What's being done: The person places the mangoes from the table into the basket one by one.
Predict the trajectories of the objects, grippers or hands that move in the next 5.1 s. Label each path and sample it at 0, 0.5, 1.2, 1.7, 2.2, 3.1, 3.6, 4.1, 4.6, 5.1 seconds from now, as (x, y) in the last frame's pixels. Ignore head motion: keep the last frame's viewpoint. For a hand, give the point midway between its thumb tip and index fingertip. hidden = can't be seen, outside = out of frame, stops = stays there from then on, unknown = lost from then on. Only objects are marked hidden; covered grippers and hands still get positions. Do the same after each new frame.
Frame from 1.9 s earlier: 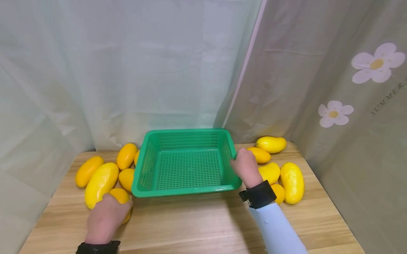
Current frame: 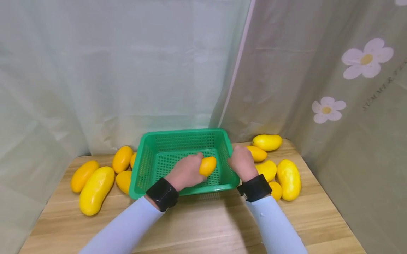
orange-yellow mango: (204, 168) (212, 175) (212, 180) stops
large long yellow mango: (97, 190) (97, 190) (97, 190) (97, 190) (97, 190) (97, 189) (97, 189) (97, 190) (91, 181) (119, 154)
left hand: (198, 170) (204, 177) (208, 182) (200, 174) (134, 158) (89, 181) (92, 189) (94, 193) (88, 186) (118, 155)

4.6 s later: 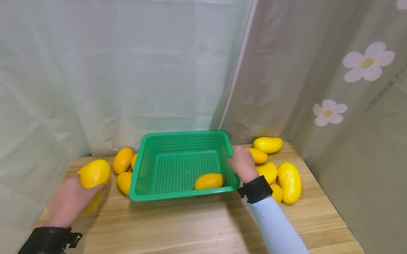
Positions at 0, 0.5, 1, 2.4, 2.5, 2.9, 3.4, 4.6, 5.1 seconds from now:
large long yellow mango: (91, 182) (120, 155) (160, 140) (201, 161) (201, 163) (204, 165) stops
left hand: (88, 186) (119, 156) (158, 141) (197, 164) (197, 165) (200, 167) (201, 167) (204, 159) (177, 141)

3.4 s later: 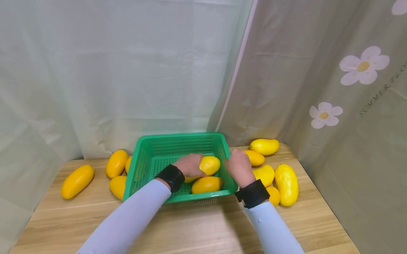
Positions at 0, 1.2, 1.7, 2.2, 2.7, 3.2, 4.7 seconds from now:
left hand: (198, 170) (202, 161) (174, 143) (109, 145) (83, 156) (76, 167) (73, 182)

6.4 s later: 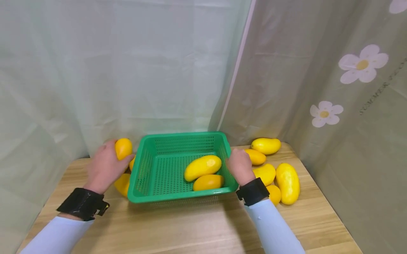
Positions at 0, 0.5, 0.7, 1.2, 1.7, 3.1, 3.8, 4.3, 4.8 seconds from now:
slender orange-yellow mango: (120, 154) (141, 149) (149, 148) (165, 143) (183, 143) (198, 148) (200, 148) stops
left hand: (117, 149) (137, 145) (146, 144) (161, 141) (179, 141) (195, 147) stops

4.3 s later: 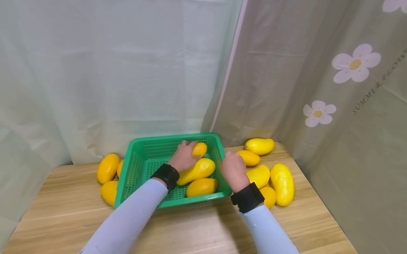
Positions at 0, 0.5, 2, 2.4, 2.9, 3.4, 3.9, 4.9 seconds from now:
oval orange-yellow mango: (108, 168) (108, 168) (108, 168) (108, 168) (107, 168) (108, 167) (108, 167) (103, 156)
left hand: (192, 148) (190, 149) (110, 148) (97, 161) (99, 166) (101, 167) (101, 167) (95, 155)

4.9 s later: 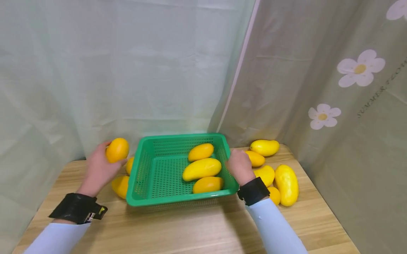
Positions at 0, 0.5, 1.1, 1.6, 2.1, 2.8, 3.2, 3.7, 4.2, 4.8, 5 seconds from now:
oval orange-yellow mango: (116, 152) (141, 155) (166, 173) (171, 181) (172, 186) (171, 189) stops
left hand: (109, 151) (135, 154) (160, 172) (166, 179) (166, 185) (167, 188) (168, 185) (141, 158) (114, 167) (124, 188) (125, 189)

